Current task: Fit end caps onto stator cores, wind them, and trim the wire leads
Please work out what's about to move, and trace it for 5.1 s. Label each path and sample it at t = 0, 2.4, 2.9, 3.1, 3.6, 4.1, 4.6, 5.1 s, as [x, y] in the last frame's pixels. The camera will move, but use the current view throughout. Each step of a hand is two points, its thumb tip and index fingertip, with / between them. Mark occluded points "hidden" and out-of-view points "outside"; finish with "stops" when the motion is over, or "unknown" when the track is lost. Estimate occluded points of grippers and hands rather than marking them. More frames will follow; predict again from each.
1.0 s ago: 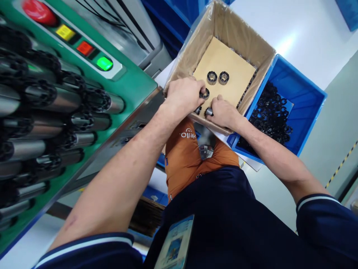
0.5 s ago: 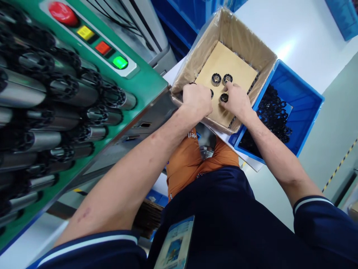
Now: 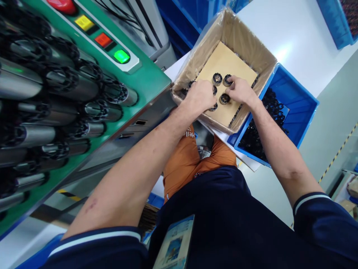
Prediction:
bunch of black-capped stator cores: [227, 89] outside hidden hidden hidden hidden hidden hidden
bunch of black-capped stator cores: hidden hidden hidden hidden hidden [212, 83] [213, 92] [210, 93]
right hand: [229, 92]/[226, 82] outside outside [194, 144]/[193, 144] [202, 107]/[205, 98] [211, 93]/[209, 86] [212, 102]/[210, 88] [212, 95]/[208, 91]

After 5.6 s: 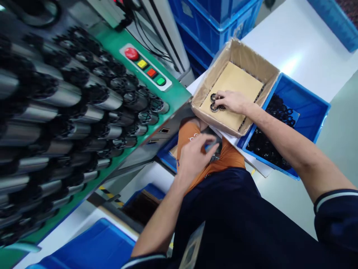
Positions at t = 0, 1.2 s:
left hand: [216, 144]/[215, 141] outside

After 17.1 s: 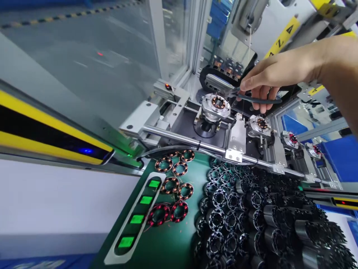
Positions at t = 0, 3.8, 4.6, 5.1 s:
blue-handled wire cutters: [251, 98] [343, 255] stops
copper-wound stator: [217, 104] [218, 109] [212, 118] [138, 264]
copper-wound stator: [260, 123] [264, 129] [263, 121] [293, 112]
right hand: [235, 90]/[243, 103] [256, 137]/[257, 127] [252, 134]/[254, 131] [270, 124]/[274, 127]

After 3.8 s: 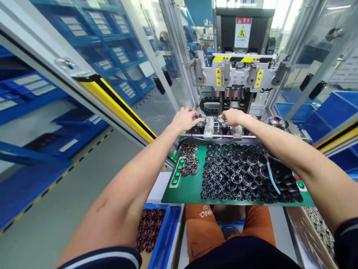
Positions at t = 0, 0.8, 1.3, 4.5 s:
copper-wound stator: [199, 118] [191, 122] [179, 192] hidden
copper-wound stator: [223, 118] [227, 114] [225, 104] [322, 236]
red-wound stator: [252, 118] [252, 118] [252, 118] [249, 100]
left hand: [201, 119]/[197, 116] [194, 128]/[191, 128] [186, 196]/[184, 188] [253, 109]/[246, 106]
right hand: [222, 125]/[224, 119] [225, 125]/[229, 122] [222, 115]/[227, 115] [316, 257]/[308, 256]

